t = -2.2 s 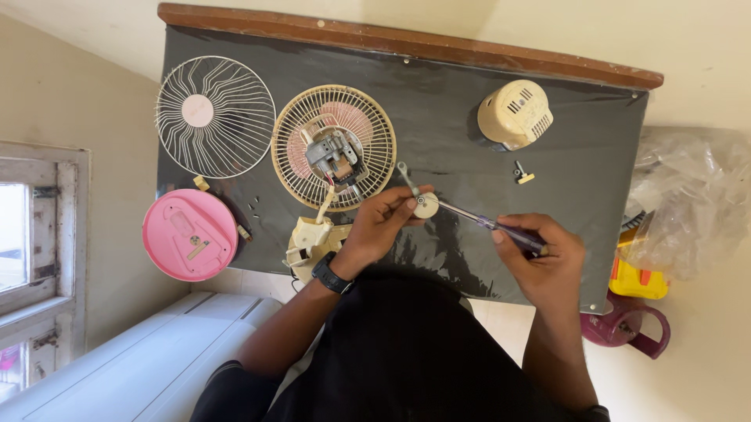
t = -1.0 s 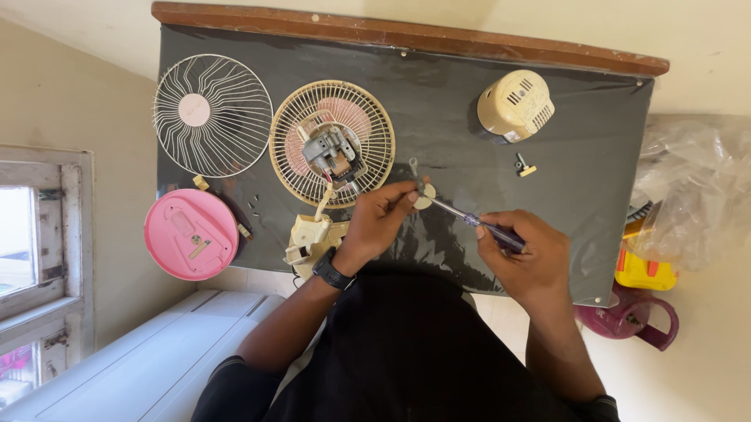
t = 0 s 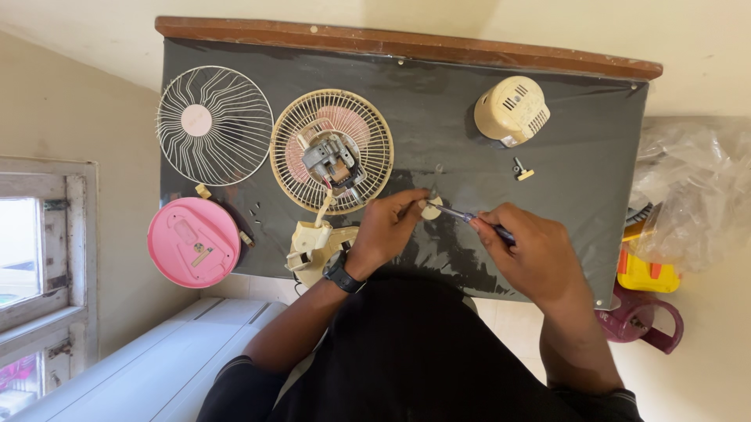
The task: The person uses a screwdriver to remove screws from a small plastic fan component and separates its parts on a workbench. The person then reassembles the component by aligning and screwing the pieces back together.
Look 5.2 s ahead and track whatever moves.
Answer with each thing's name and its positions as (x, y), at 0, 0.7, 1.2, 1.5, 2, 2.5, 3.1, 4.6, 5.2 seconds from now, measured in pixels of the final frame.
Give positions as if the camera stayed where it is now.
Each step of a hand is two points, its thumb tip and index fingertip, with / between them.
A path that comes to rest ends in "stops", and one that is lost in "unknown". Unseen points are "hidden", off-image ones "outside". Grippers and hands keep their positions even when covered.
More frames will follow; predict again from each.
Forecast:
purple-handled screwdriver: (481, 223) (478, 223) (475, 215) (479, 215) (479, 210) (481, 209) (480, 208) (472, 202) (498, 190)
grey metal link arm: (437, 183) (446, 196) (439, 188) (441, 189) (435, 187) (435, 190) (434, 191) (417, 189) (422, 189)
right hand: (472, 226)/(488, 225) (495, 244)/(479, 235) (475, 222)/(490, 196) (472, 233)/(494, 197) (478, 203)/(499, 175) (477, 216)/(499, 169) (480, 201)/(497, 167) (473, 206)/(476, 180) (484, 185)/(490, 189)

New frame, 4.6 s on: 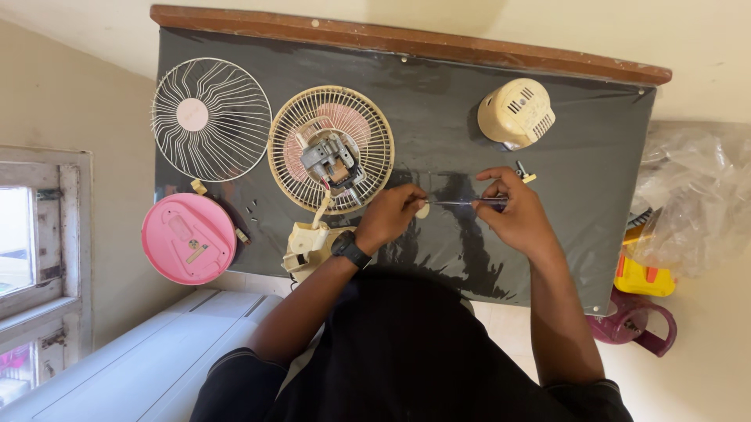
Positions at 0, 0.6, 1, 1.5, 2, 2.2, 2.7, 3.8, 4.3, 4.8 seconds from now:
purple-handled screwdriver: (474, 203) (501, 191) (452, 203) (453, 202) (445, 207) (443, 209) (448, 204) (448, 202) (456, 202) (450, 202)
right hand: (475, 207)/(479, 181) (487, 186)/(493, 189) (432, 204)/(433, 202) (431, 204)/(434, 207) (429, 207)/(432, 204) (428, 209)/(430, 203) (430, 204)/(432, 208) (431, 204)/(434, 209) (436, 199)/(434, 197) (434, 204)/(440, 207)

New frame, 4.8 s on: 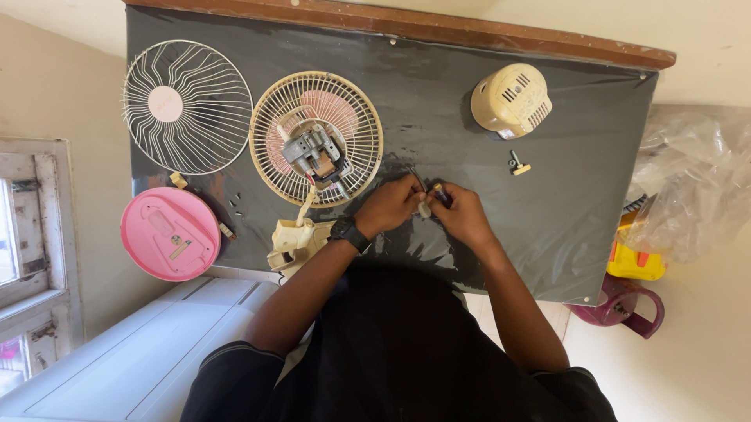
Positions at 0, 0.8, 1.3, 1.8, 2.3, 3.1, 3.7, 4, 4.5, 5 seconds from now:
purple-handled screwdriver: (442, 196) (452, 193) (443, 197) (440, 196) (448, 190) (453, 191) (425, 200) (424, 203) (454, 224) (462, 237)
round white plastic gear: (424, 209) (426, 204) (423, 200) (424, 199) (425, 198) (424, 199) (405, 186) (404, 193) (428, 216) (441, 235)
grey metal link arm: (420, 184) (422, 177) (427, 175) (427, 175) (427, 172) (424, 175) (388, 184) (387, 199) (397, 207) (416, 228)
left hand: (423, 195)/(418, 196) (424, 193)/(420, 191) (423, 192)/(418, 188) (424, 191)/(419, 188) (424, 189)/(418, 185) (422, 186)/(418, 184) (387, 183)/(387, 186) (375, 203)/(374, 203) (373, 205)/(384, 215) (420, 227)/(400, 234)
right hand: (426, 198)/(432, 201) (429, 194)/(430, 194) (424, 195)/(434, 192) (423, 193)/(438, 188) (427, 190)/(439, 185) (440, 190)/(449, 179) (409, 204)/(417, 175) (412, 200)/(415, 188) (437, 226)/(436, 212) (440, 238)/(439, 218)

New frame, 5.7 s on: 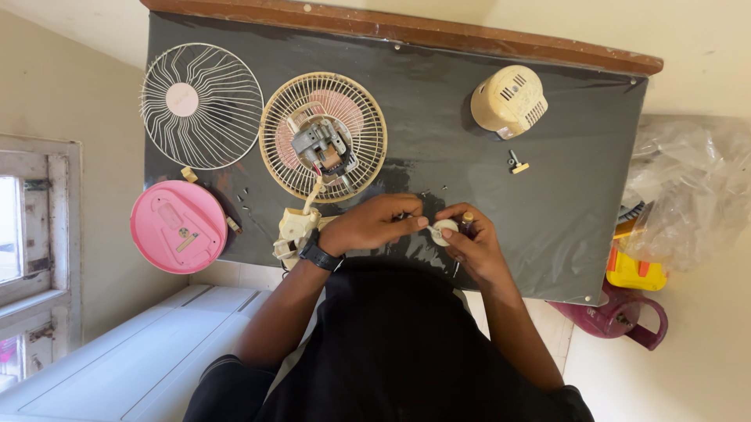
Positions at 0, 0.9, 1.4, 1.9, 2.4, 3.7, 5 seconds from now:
purple-handled screwdriver: (466, 229) (465, 226) (460, 220) (459, 221) (476, 219) (447, 196) (431, 190)
round white plastic gear: (444, 232) (447, 221) (441, 215) (436, 213) (429, 225) (413, 221) (404, 221)
grey metal link arm: (420, 222) (425, 202) (423, 193) (431, 201) (450, 221) (420, 205) (418, 207)
left hand: (425, 220)/(402, 228) (396, 180)/(408, 183) (433, 217)/(430, 204) (427, 212)/(427, 203) (425, 217)/(436, 209) (415, 209)/(412, 200) (409, 219)/(412, 211)
right hand: (444, 230)/(440, 218) (446, 216)/(444, 208) (444, 208)/(443, 203) (446, 206)/(445, 201) (466, 210)/(463, 202) (427, 215)/(424, 210) (414, 217)/(417, 194)

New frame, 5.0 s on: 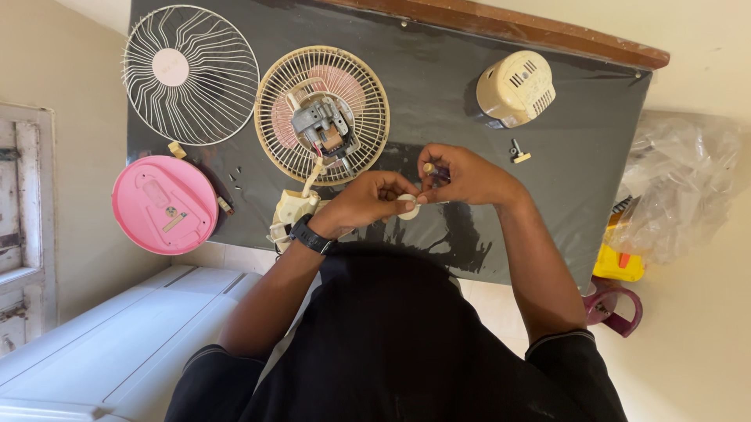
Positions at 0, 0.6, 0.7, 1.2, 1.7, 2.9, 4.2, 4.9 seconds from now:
purple-handled screwdriver: (438, 176) (463, 146) (440, 173) (421, 205) (423, 207) (442, 194) (428, 212) (416, 220)
round white plastic gear: (407, 206) (387, 191) (382, 186) (381, 179) (379, 184) (379, 194) (387, 196) (390, 200)
grey metal link arm: (422, 193) (419, 178) (413, 170) (409, 157) (406, 160) (408, 173) (416, 168) (419, 167)
left hand: (413, 205)/(415, 197) (394, 188)/(396, 180) (390, 182)/(391, 174) (386, 173)/(387, 163) (384, 177)/(386, 168) (384, 188)/(386, 180) (390, 191)/(396, 177) (395, 199)/(400, 182)
right hand: (420, 203)/(423, 179) (440, 146)/(442, 139) (422, 178)/(425, 169) (400, 200)/(396, 191) (401, 206)/(394, 193) (432, 189)/(437, 177) (401, 194)/(406, 188) (401, 195)/(404, 187)

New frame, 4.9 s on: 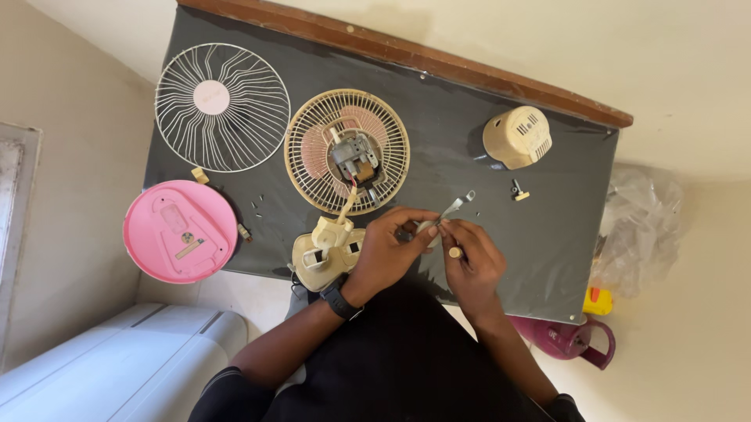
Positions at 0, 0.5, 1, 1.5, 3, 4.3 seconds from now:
purple-handled screwdriver: (458, 252) (468, 253) (469, 255) (480, 254) stops
round white plastic gear: (428, 233) (431, 236) (433, 234) (436, 235) (445, 239) (439, 236)
grey metal link arm: (456, 204) (464, 213) (464, 208) (455, 218) (458, 230) (454, 232)
small metal screw: (439, 224) (441, 228) (446, 230) (449, 232) hidden (453, 235)
left hand: (434, 233)/(437, 217) (438, 236)/(443, 219) (441, 240)/(444, 219) (441, 245)/(448, 219) (452, 256)/(455, 224) (445, 251)/(448, 221)
right hand: (441, 229)/(447, 222) (443, 235)/(446, 226) (446, 236)/(450, 227) (452, 238)/(455, 230) (457, 229)/(461, 237) (458, 239)/(467, 234)

